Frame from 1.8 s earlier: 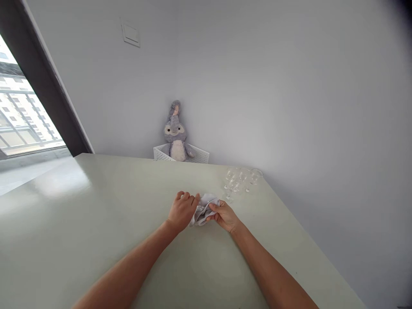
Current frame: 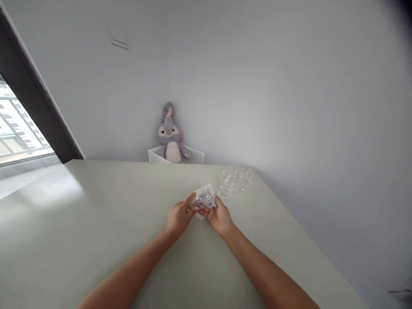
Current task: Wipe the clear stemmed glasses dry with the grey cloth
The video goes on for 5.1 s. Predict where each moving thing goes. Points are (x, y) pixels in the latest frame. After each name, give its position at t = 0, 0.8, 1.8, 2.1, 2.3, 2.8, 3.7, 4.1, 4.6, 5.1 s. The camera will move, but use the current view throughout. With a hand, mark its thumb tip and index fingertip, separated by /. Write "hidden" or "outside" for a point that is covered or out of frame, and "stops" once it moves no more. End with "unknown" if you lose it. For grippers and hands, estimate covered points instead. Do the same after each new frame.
grey cloth: (205, 199) (191, 209) (186, 244) (186, 244) (186, 244) (186, 244) (184, 243) (184, 251) (203, 224) (201, 222)
clear stemmed glass: (202, 201) (173, 197) (202, 204) (219, 205) (240, 201) (240, 186) (236, 189) stops
left hand: (195, 208)/(194, 194) (187, 199)/(187, 194) (194, 215)/(194, 194) (200, 221)/(200, 197) (198, 219)/(200, 198) (197, 217)/(200, 199) (182, 223)/(183, 220) (187, 223)/(188, 222) (182, 203)/(191, 206) (211, 245)/(207, 218)
right hand: (213, 195)/(204, 196) (194, 215)/(188, 214) (191, 214)/(191, 210) (208, 209)/(207, 208) (231, 202)/(230, 202) (236, 192)/(237, 192) (203, 228)/(197, 233) (188, 250)/(192, 251) (204, 267)/(207, 263) (218, 227)/(218, 236)

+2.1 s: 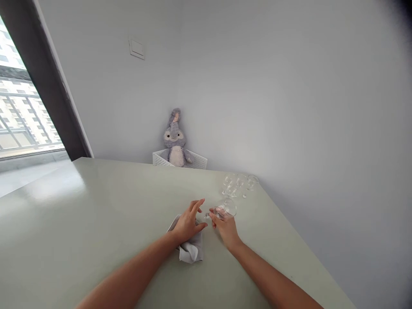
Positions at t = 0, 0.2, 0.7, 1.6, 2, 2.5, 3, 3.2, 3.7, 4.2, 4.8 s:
grey cloth: (190, 245) (190, 245) (190, 245) (188, 244) (189, 252) (209, 226) (204, 225) (204, 207) (165, 182) (52, 202) (190, 222)
clear stemmed glass: (223, 209) (244, 207) (243, 193) (239, 194) stops
left hand: (203, 224)/(204, 201) (201, 223)/(205, 201) (200, 220)/(204, 203) (185, 225)/(186, 222) (190, 225)/(192, 225) (187, 206)/(196, 209) (213, 248)/(209, 222) (213, 220)/(209, 205) (173, 185)/(168, 180) (79, 194)/(62, 197) (197, 238)/(197, 220)
right hand: (212, 213)/(210, 212) (234, 208)/(233, 208) (238, 199)/(240, 198) (206, 232)/(200, 236) (192, 251)/(195, 253) (208, 267)/(211, 264) (221, 231)/(220, 240) (226, 226)/(226, 237) (224, 233)/(224, 244) (223, 234)/(221, 242) (224, 232)/(222, 239)

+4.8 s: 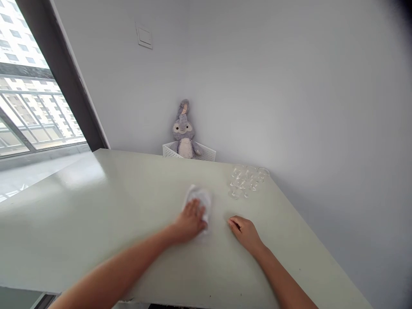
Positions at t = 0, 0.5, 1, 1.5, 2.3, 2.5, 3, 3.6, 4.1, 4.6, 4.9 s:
grey cloth: (197, 209) (145, 213) (188, 232) (243, 233) (217, 248) (217, 255) stops
clear stemmed glass: (234, 186) (234, 186) (234, 186) (234, 186) (234, 186) (234, 182) (197, 183) (197, 183) (195, 185) (191, 186) (182, 184)
clear stemmed glass: hidden hidden hidden hidden hidden hidden (235, 175) (231, 176) (204, 179) (196, 176) (184, 177)
left hand: (204, 224)/(203, 208) (153, 227)/(151, 210) (192, 259)/(199, 242) (203, 238)/(211, 237) (215, 252)/(227, 250) (214, 249)/(229, 254) (195, 199)/(192, 210) (181, 193)/(183, 216) (197, 198)/(195, 191) (198, 194)/(199, 190) (186, 191)/(187, 185)
right hand: (230, 220)/(228, 226) (234, 219)/(232, 225) (208, 233)/(199, 225) (240, 225)/(238, 217) (236, 204)/(236, 197) (232, 194)/(234, 189) (228, 192)/(233, 184) (223, 185)/(226, 180) (200, 192)/(198, 184) (198, 195)/(194, 188) (202, 198)/(199, 192)

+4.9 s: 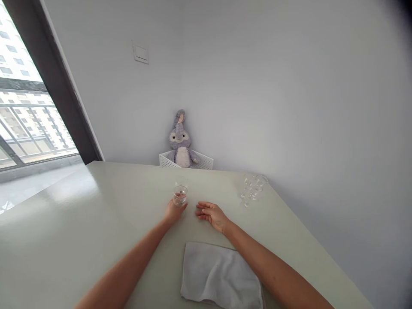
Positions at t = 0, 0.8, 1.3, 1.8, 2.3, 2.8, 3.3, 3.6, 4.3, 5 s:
clear stemmed glass: (247, 195) (249, 196) (218, 200) (175, 206) (175, 206) (174, 203) (158, 194) (144, 195) stops
clear stemmed glass: (180, 197) (135, 190) (138, 191) (130, 193) (123, 194) (116, 194) (116, 194) (116, 194) (128, 192) (132, 193)
clear stemmed glass: (182, 188) (139, 184) stops
clear stemmed glass: (248, 183) (248, 183) (248, 183) (245, 185) (200, 189) (185, 189) (168, 185) (156, 184) stops
clear stemmed glass: (259, 187) (259, 187) (259, 187) (259, 187) (259, 187) (259, 187) (259, 187) (259, 187) (258, 186) (219, 185)
left hand: (185, 203)/(185, 196) (147, 197)/(144, 193) (146, 208)/(140, 202) unknown
right hand: (202, 211)/(199, 204) (252, 204)/(255, 199) (229, 212)/(226, 201) (237, 195)/(240, 185) (208, 208)/(208, 197) (193, 205)/(194, 192) (165, 201)/(165, 190) (160, 203)/(163, 188) (254, 199)/(260, 195) (215, 193)/(215, 191)

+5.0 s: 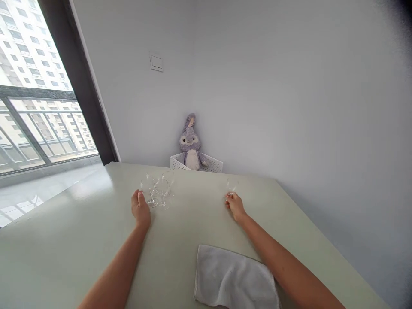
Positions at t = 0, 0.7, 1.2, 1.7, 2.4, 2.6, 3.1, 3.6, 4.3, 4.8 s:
grey cloth: (235, 278) (235, 278) (226, 276) (230, 271) (213, 195) (246, 189) (275, 215) (214, 225) (218, 243) (221, 227)
clear stemmed glass: (232, 188) (161, 204) (161, 204) (161, 204) (161, 204) (161, 204) (161, 204) (161, 204) (156, 202) (177, 205)
left hand: (140, 193)/(141, 190) (125, 198)/(121, 193) (192, 200)/(195, 196) (184, 190)/(180, 184) (189, 201)/(188, 196) (189, 201)/(188, 197) (190, 201)/(190, 196) (191, 203)/(191, 199) (141, 202)/(149, 205) (168, 200)/(172, 204)
right hand: (226, 197)/(226, 195) (178, 216)/(174, 210) (241, 280)/(229, 274) (237, 289)/(224, 273) (209, 201)/(205, 194) (239, 190)/(237, 185) (263, 211)/(261, 204) (198, 231)/(194, 221) (207, 230)/(206, 225) (227, 206)/(224, 212)

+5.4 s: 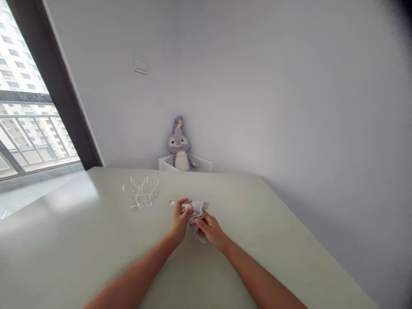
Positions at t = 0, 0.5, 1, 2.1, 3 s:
grey cloth: (199, 219) (198, 225) (194, 230) (194, 227) (212, 237)
clear stemmed glass: (187, 207) (193, 206) (193, 210) (195, 211) (209, 224)
left hand: (191, 207)/(188, 201) (193, 209)/(195, 198) (194, 211)/(197, 200) (191, 205)/(194, 202) (199, 228)/(196, 237)
right hand: (197, 220)/(193, 216) (201, 214)/(196, 220) (201, 214)/(194, 217) (200, 218)/(193, 215) (222, 230)/(218, 232)

